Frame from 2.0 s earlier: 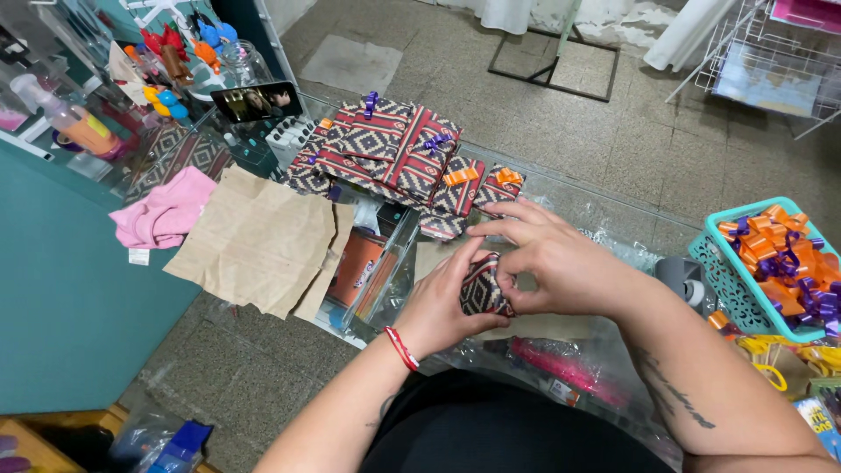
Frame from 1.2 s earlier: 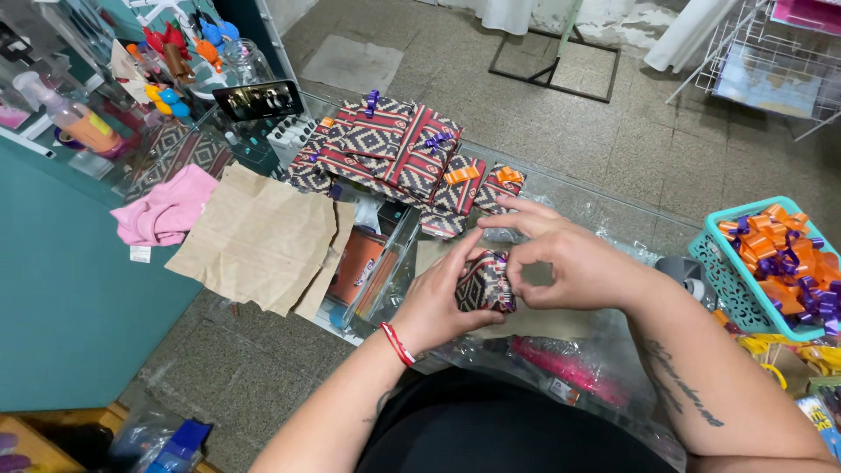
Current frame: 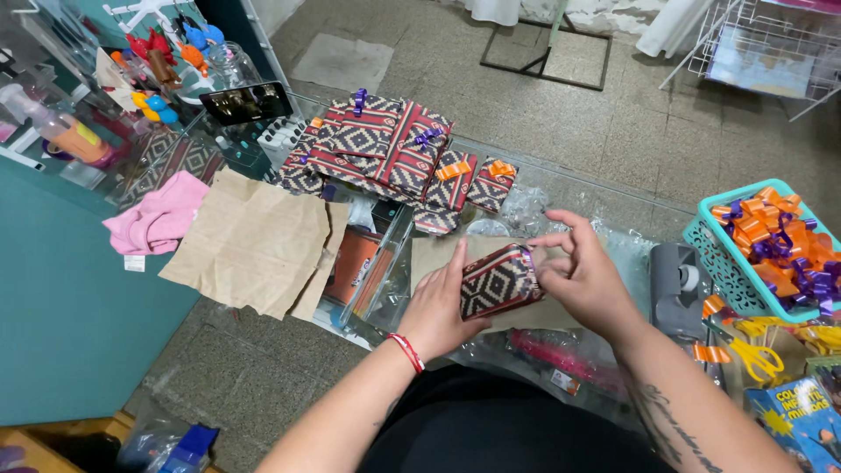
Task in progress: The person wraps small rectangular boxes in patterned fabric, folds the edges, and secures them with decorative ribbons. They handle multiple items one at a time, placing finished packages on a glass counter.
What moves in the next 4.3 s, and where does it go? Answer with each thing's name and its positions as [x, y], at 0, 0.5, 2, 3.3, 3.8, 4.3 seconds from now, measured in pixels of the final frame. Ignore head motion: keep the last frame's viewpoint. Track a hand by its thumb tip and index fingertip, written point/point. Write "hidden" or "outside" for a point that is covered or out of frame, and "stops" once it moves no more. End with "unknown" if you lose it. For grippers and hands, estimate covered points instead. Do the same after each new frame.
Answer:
patterned wrapping paper: [499, 281] [514, 302] [505, 330] [488, 319] stops
left hand: [488, 329]/[462, 240] [473, 332]/[487, 251] [496, 285]/[514, 234] [525, 320]/[526, 307] [506, 318]/[512, 312] [474, 284]/[480, 298]
right hand: [544, 275]/[551, 216] [565, 303]/[569, 260] [526, 312]/[524, 295] [522, 319]/[524, 317] [501, 323]/[502, 309] [516, 310]/[520, 272]

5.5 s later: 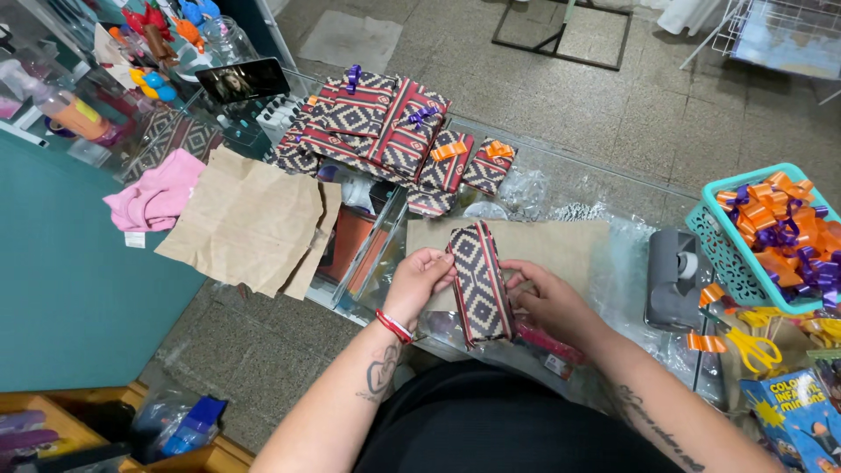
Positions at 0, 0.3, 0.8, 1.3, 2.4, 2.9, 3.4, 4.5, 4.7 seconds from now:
patterned wrapping paper: [480, 284] [475, 266] [480, 269] [480, 268] [478, 261] [477, 258] [495, 255] stops
left hand: [450, 256]/[451, 260] [443, 257]/[447, 260] [461, 275]/[458, 282] [449, 277]/[468, 277] [469, 288]/[469, 267] [473, 286]/[474, 249] [479, 273]/[466, 241] [489, 290]/[467, 274] [490, 292]/[469, 277]
right hand: [521, 301]/[500, 268] [505, 301]/[505, 258] [503, 309]/[506, 304] [510, 309]/[507, 281] [496, 301]/[495, 266] [518, 279]/[514, 269] [528, 282]/[529, 265] [514, 268]/[519, 271] [515, 268]/[520, 272]

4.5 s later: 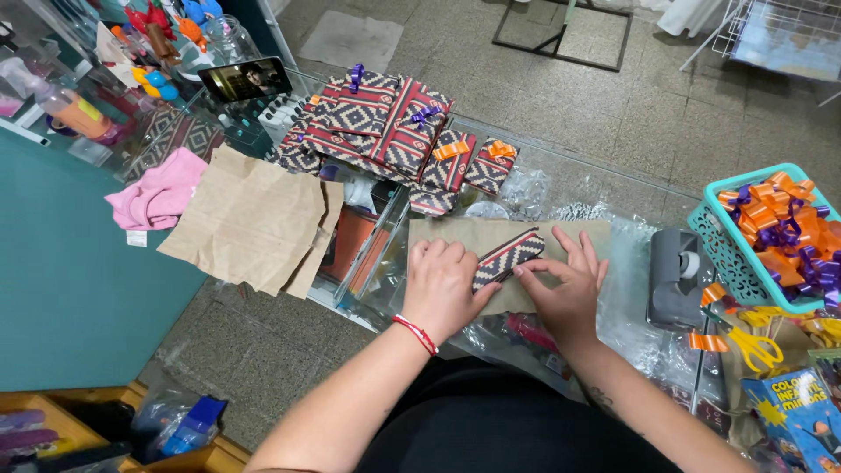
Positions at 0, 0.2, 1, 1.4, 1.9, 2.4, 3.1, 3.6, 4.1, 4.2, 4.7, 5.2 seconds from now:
left hand: [491, 290]/[470, 274] [493, 292]/[471, 277] [495, 291]/[469, 276] [486, 287]/[466, 271] [487, 284]/[468, 267] [485, 283]/[467, 265] [487, 282]/[467, 268] [492, 283]/[470, 267] [492, 282]/[470, 267] [491, 280]/[470, 266] [486, 277]/[468, 259] [468, 253]/[451, 260]
right hand: [516, 268]/[521, 272] [517, 268]/[522, 272] [521, 268]/[524, 263] [520, 272]/[525, 273] [517, 273]/[521, 271] [513, 274]/[517, 272] [509, 266]/[512, 268] [516, 262]/[517, 263] [517, 264]/[522, 265] [516, 265]/[520, 267] [518, 282]/[520, 279] [527, 281]/[529, 284]

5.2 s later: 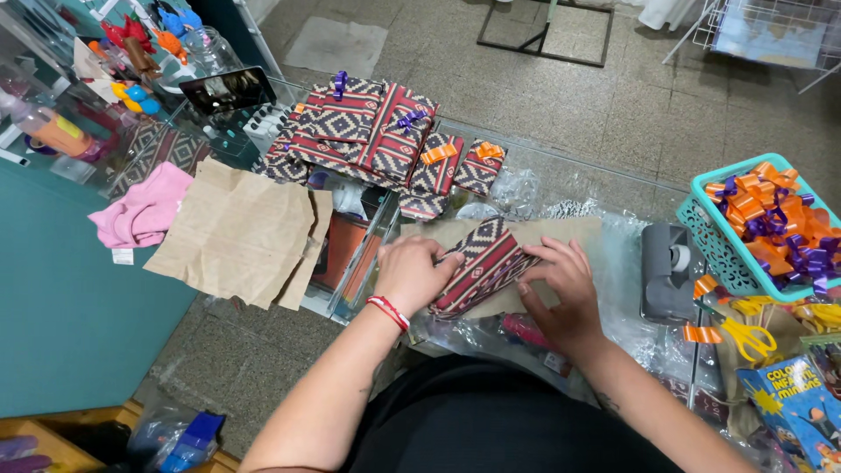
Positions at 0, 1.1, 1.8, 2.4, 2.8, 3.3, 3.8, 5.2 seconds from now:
patterned wrapping paper: [476, 268] [477, 273] [469, 268] [499, 266] [498, 287] [490, 286] [473, 295] [487, 271]
purple cartoon box: hidden [483, 275] [492, 262] [580, 258] [583, 262] [545, 251] [468, 261] outside
left hand: [460, 257]/[444, 264] [469, 292]/[479, 276] [498, 287]/[485, 226] [518, 280]/[514, 286] [541, 298]/[541, 301] [491, 304]/[499, 265] [461, 294]/[425, 240] [658, 366]/[671, 334]
right hand: [520, 283]/[523, 286] [518, 273]/[520, 275] [499, 294]/[503, 276] [770, 339]/[758, 378] outside [607, 317]/[593, 311] [498, 316]/[490, 282] outside

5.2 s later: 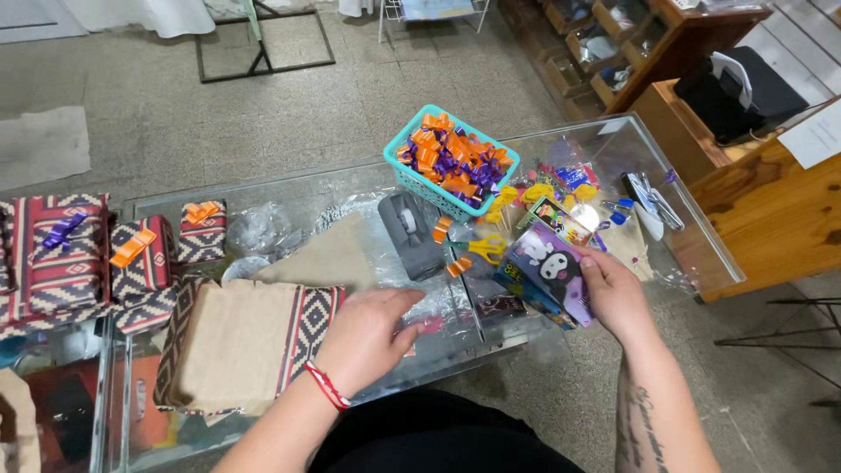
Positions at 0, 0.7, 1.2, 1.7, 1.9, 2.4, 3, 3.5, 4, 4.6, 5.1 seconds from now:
patterned wrapping paper: [247, 344] [247, 344] [247, 344] [270, 341] [254, 349] [138, 402] outside outside outside outside outside
purple cartoon box: [555, 271] [543, 284] [544, 265] [532, 274] stops
left hand: [424, 329]/[421, 296] [462, 274]/[476, 264] [471, 275]/[482, 254] [189, 368]/[116, 345] [163, 371]/[167, 388] outside outside outside outside outside outside
right hand: [586, 257]/[572, 247] [550, 322]/[545, 259] [534, 308]/[531, 248] [369, 338]/[354, 328] [347, 349]/[335, 334] [252, 358]/[261, 349] outside outside outside [128, 417]/[82, 417] [236, 372]/[221, 378]

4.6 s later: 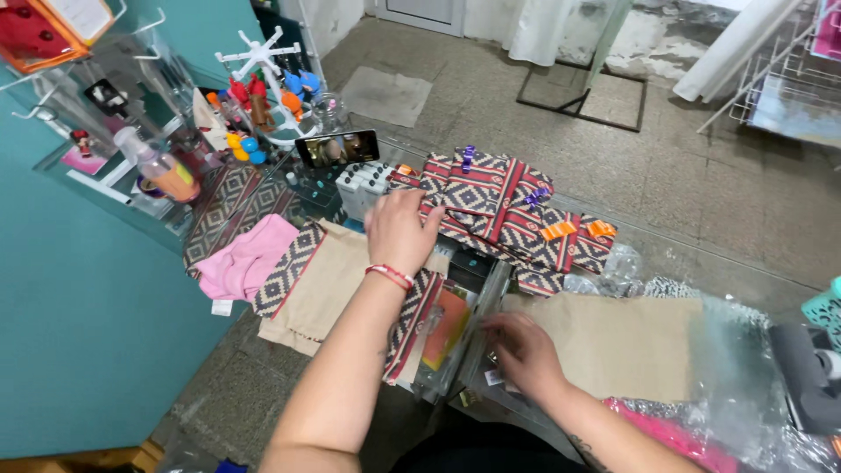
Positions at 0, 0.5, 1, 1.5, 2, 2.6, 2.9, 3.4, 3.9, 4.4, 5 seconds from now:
small flat patterned package: [467, 181] [470, 177] [625, 349] [691, 378] [717, 394] [719, 400] [729, 398] [709, 392] [689, 358] [640, 378] [632, 368]
purple ribbon bow: [467, 158] [474, 154] [651, 346] [710, 382] [741, 403] [740, 408] [806, 427] outside outside stops
left hand: [441, 209]/[422, 195] [467, 174]/[452, 177] [623, 346]/[615, 338] [692, 383]/[690, 369] [716, 389]/[713, 379] [720, 393]/[717, 382] [726, 390]/[720, 379] [708, 382]/[701, 370] [681, 379]/[690, 380] [647, 401]/[653, 353] [646, 399]/[644, 348]
right hand: [503, 350]/[482, 328] [576, 374]/[563, 370] [680, 365]/[680, 332] [717, 386]/[731, 381] [742, 402]/[755, 401] [753, 413]/[770, 416] [805, 429]/[822, 422] outside [766, 399]/[771, 377] [673, 395]/[660, 375] [655, 376]/[661, 376]

